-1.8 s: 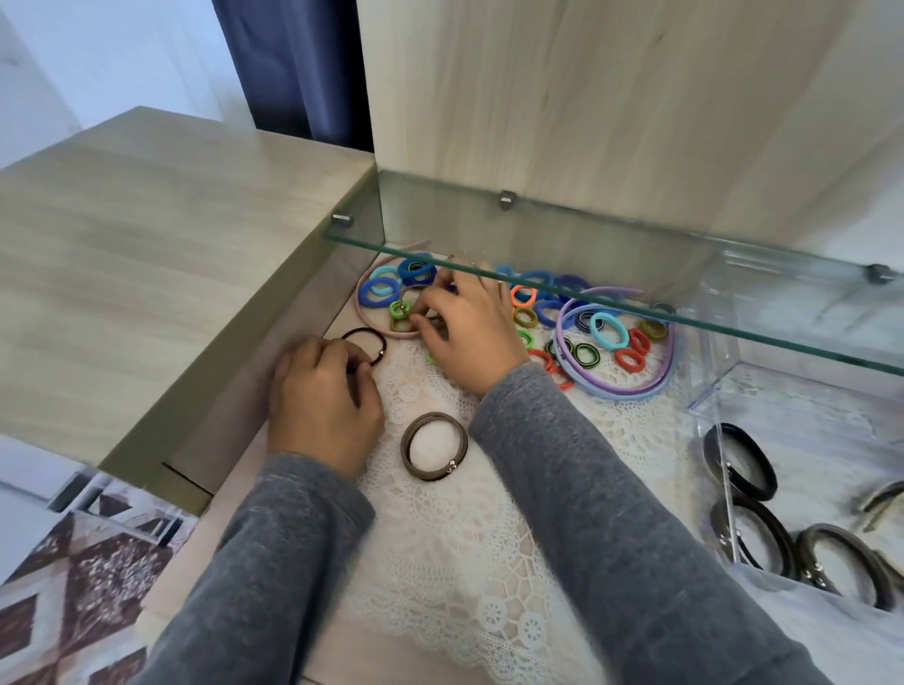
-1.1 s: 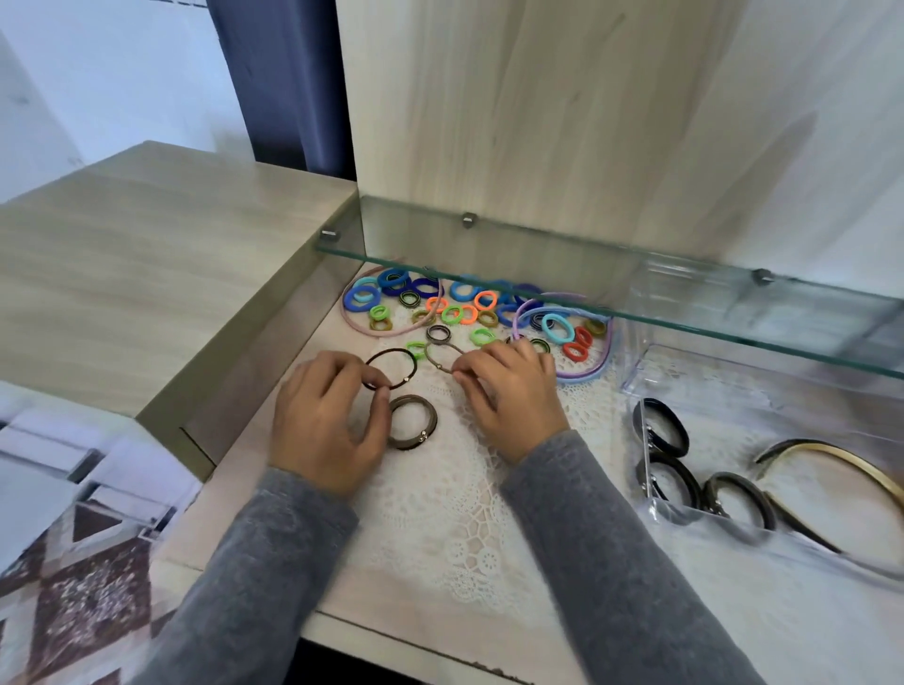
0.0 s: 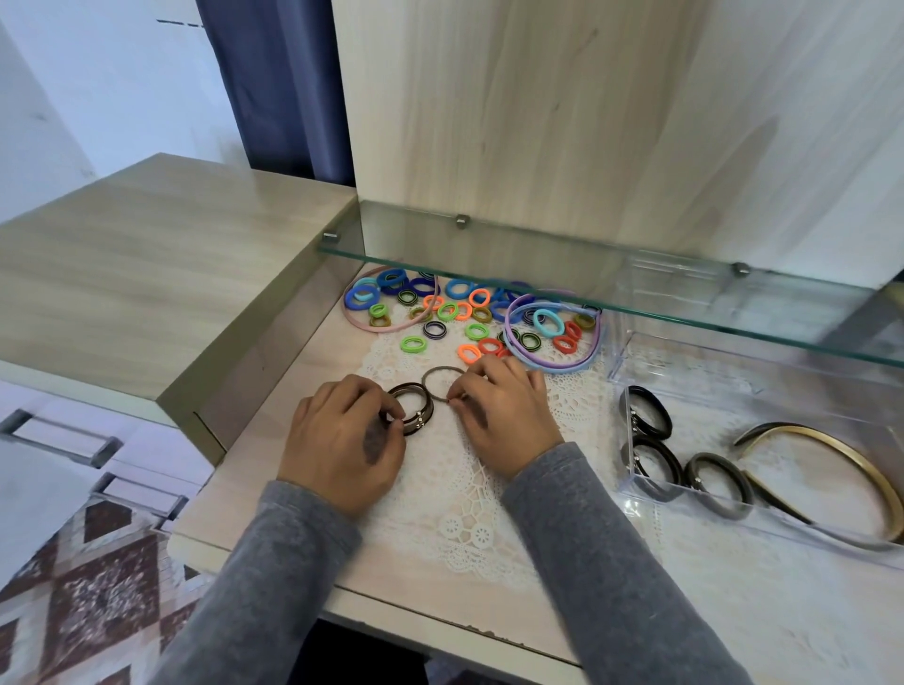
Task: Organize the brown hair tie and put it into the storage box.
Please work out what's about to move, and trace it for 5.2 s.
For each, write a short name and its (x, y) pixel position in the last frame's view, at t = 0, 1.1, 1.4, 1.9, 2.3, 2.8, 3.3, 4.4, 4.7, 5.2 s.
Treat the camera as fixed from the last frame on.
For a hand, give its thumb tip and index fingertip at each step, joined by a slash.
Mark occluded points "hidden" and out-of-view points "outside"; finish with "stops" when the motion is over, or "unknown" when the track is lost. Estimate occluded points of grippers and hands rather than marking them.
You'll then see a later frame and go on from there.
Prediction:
stack of brown hair ties: (410, 410) (403, 409) (404, 409) (411, 416) (422, 409) (472, 368) (514, 349) (501, 359) stops
thin light brown hair tie: (445, 384) (405, 403) hidden hidden hidden hidden hidden hidden hidden hidden
left hand: (393, 423)/(394, 420) (352, 397)/(338, 356) (351, 396)/(337, 356) (353, 395)/(339, 356) (354, 392)/(338, 354) (376, 385)/(384, 356) (488, 336)/(507, 342) (493, 334)/(521, 334) stops
right hand: (458, 399)/(456, 395) (434, 397)/(417, 396) (447, 415)/(417, 389) (435, 428)/(433, 418) (439, 423)/(444, 418) (480, 380)/(486, 377) (514, 367)/(518, 365) (499, 371)/(508, 362) (502, 366)/(509, 362) (507, 366)/(506, 362)

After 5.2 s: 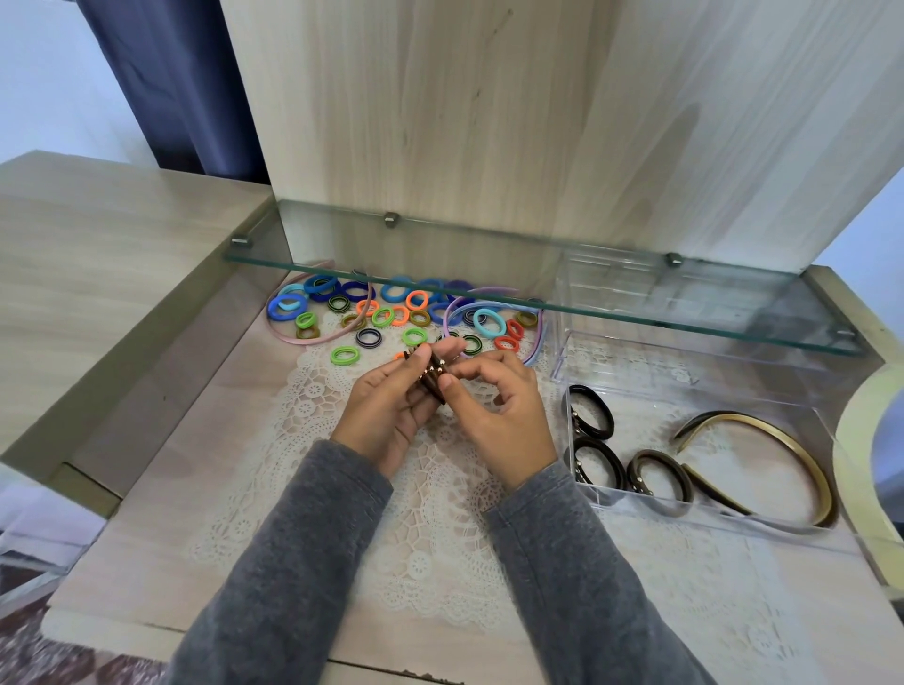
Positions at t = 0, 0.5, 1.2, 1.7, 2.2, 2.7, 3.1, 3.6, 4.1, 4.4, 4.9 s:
stack of brown hair ties: (432, 373) (433, 374) (428, 370) (406, 381) (472, 402) (572, 399) (649, 403) (649, 411) (643, 421) stops
left hand: (426, 348)/(454, 343) (430, 350)/(458, 343) (397, 336)/(459, 341) (361, 325)/(441, 339) (467, 379)/(456, 395) (574, 365)/(552, 386) (630, 375)/(603, 385) (637, 391)/(608, 381) (625, 393)/(607, 377) (632, 371)/(603, 371) (616, 374)/(622, 381)
right hand: (439, 377)/(439, 373) (444, 371)/(441, 363) (435, 388)/(436, 375) (409, 416)/(414, 396) (495, 428)/(497, 415) (628, 423)/(612, 432) (683, 440)/(678, 436) (674, 458)/(660, 442) (657, 429)/(641, 416) stops

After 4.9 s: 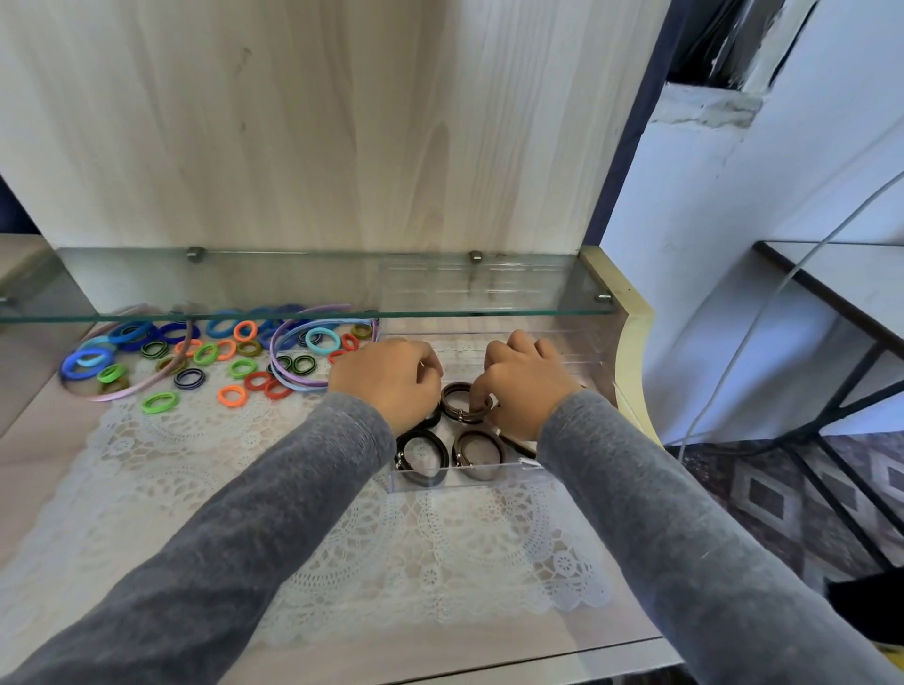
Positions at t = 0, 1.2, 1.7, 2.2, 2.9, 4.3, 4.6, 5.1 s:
stack of brown hair ties: (462, 403) (469, 404) (469, 404) (469, 404) (469, 404) (445, 409) (445, 412) (444, 418)
left hand: (425, 365)/(437, 370) (455, 389)/(446, 379) (449, 385)/(442, 378) (447, 380)/(443, 377) (443, 385)/(444, 380) (430, 471)/(393, 380) (433, 473)/(389, 376) (434, 474)/(388, 371)
right hand: (476, 404)/(460, 400) (494, 399)/(485, 387) (503, 390)/(488, 385) (500, 422)/(493, 427) (508, 410)/(497, 426) (465, 400)/(429, 397) (429, 399)/(411, 394) (421, 400)/(400, 392)

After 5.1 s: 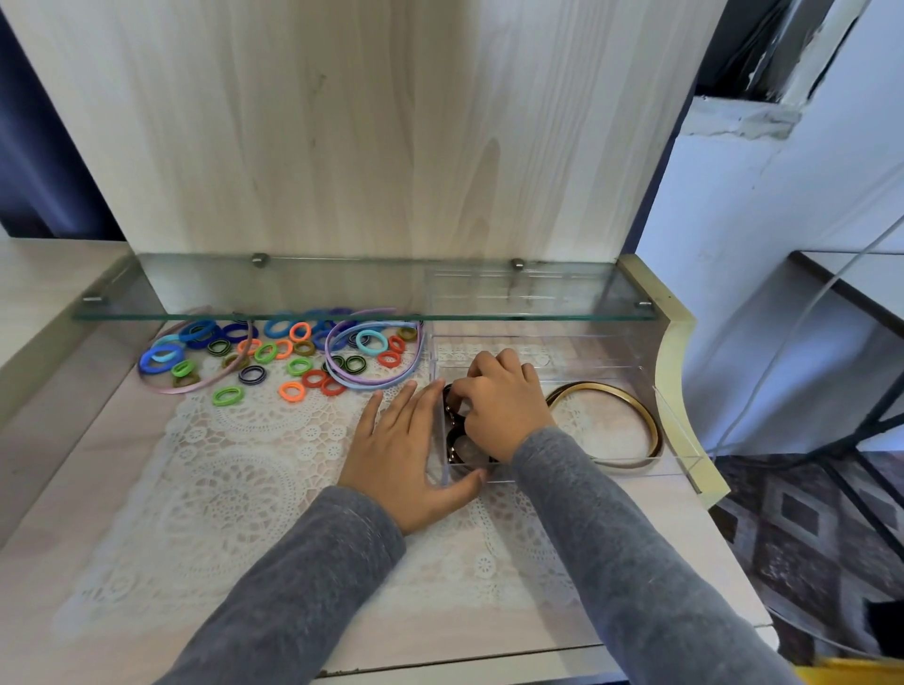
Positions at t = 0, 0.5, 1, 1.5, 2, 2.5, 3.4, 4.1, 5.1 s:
stack of brown hair ties: (498, 344) (496, 307) stops
clear plastic drawer with brown accessories: (554, 428) (554, 428) (549, 434) (553, 437) (559, 423) (560, 401) (541, 342) (529, 323) (529, 324)
left hand: (486, 468)/(440, 371) (487, 465)/(437, 371) (486, 467)/(437, 382) (486, 468)/(443, 401) (468, 452)/(437, 388) (466, 424)/(437, 367) (461, 371)/(429, 371) (463, 368)/(439, 345) (450, 386)/(433, 332)
right hand: (470, 399)/(448, 392) (558, 400)/(533, 376) (594, 432)/(648, 395) (603, 485)/(663, 425) (608, 467)/(672, 412) (611, 443)/(676, 392) (580, 379)/(655, 357) (557, 373)/(599, 360) (548, 400)/(541, 365)

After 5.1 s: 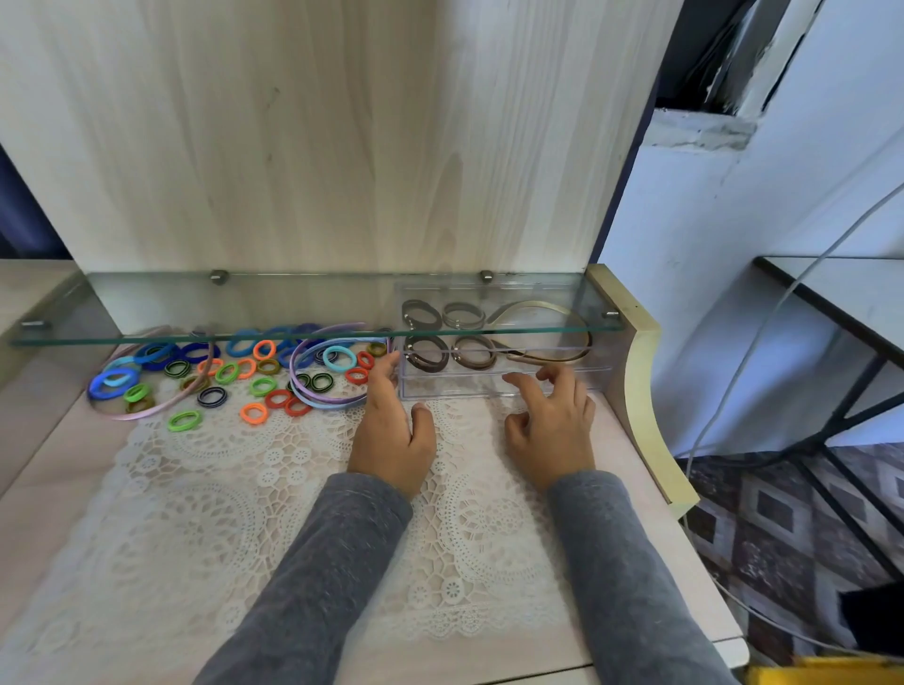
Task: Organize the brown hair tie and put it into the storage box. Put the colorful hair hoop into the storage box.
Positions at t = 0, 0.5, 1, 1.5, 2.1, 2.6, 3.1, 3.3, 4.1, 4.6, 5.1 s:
empty clear plastic drawer: (492, 379) (494, 389) (493, 405) (496, 421) (503, 441) (506, 453) (508, 452) (518, 446) stops
purple hair hoop: (339, 366) (339, 366) (339, 366) (339, 366) (339, 366) (339, 366) (339, 366) (339, 366) (339, 366) (304, 385) (255, 387)
light blue hair hoop: (339, 373) (339, 373) (339, 373) (339, 373) (339, 373) (339, 373) (339, 373) (339, 373) (339, 373) (313, 390) (321, 404)
left hand: (418, 403)/(399, 348) (419, 399)/(402, 353) (407, 399)/(386, 363) (404, 418)/(398, 384) (400, 442)/(395, 405) (403, 455)/(395, 419) (404, 446)/(400, 411) (354, 428)/(355, 399) (288, 403)/(300, 379) (248, 428)/(266, 413) (190, 403)/(208, 400)
right hand: (520, 413)/(511, 378) (534, 420)/(514, 394) (575, 392)/(592, 379) (586, 419)/(610, 379) (594, 437)/(617, 396) (600, 449)/(622, 408) (602, 447)/(630, 409) (576, 435)/(609, 398) (354, 422)/(348, 385) (342, 432)/(338, 410) (339, 436)/(328, 415)

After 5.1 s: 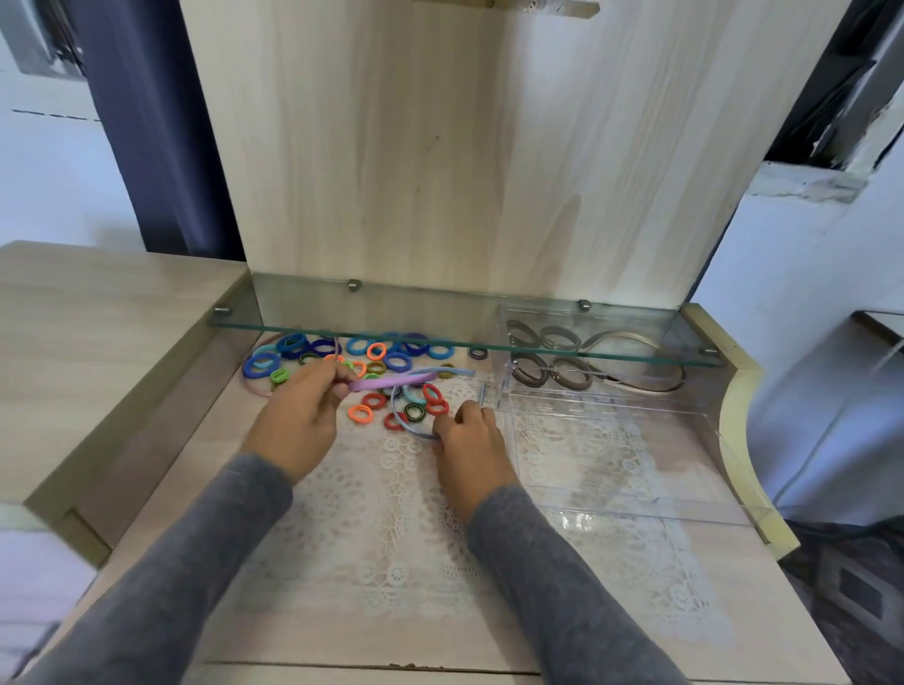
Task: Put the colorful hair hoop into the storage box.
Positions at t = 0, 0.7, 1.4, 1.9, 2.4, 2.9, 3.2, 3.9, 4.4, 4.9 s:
purple hair hoop: (391, 380) (338, 385) (327, 413) (328, 413) (285, 414) (212, 415) (193, 416) (206, 408) (265, 400) (302, 397)
light blue hair hoop: (431, 404) (435, 374) (362, 398) (348, 409) (306, 403) (241, 404) (225, 405) (235, 397) (290, 388) (319, 391)
pink hair hoop: (290, 364) hidden hidden hidden hidden (292, 372) (279, 371) (279, 365) (309, 379) (321, 385)
left hand: (338, 387)/(353, 387) (318, 344)/(333, 351) (344, 370)/(360, 365) (342, 365)/(366, 363) (297, 362)/(318, 355) (227, 361)/(247, 353) (210, 364)/(230, 354) (220, 364)/(236, 350) (268, 353)/(291, 352) (300, 352)/(329, 347)
right hand: (450, 434)/(438, 414) (471, 397)/(463, 395) (366, 422)/(359, 415) (351, 425)/(341, 422) (360, 411)/(357, 405) (315, 402)/(306, 377) (288, 406)/(271, 383) (304, 377)/(295, 381) (290, 357)/(274, 339) (301, 351)/(312, 330)

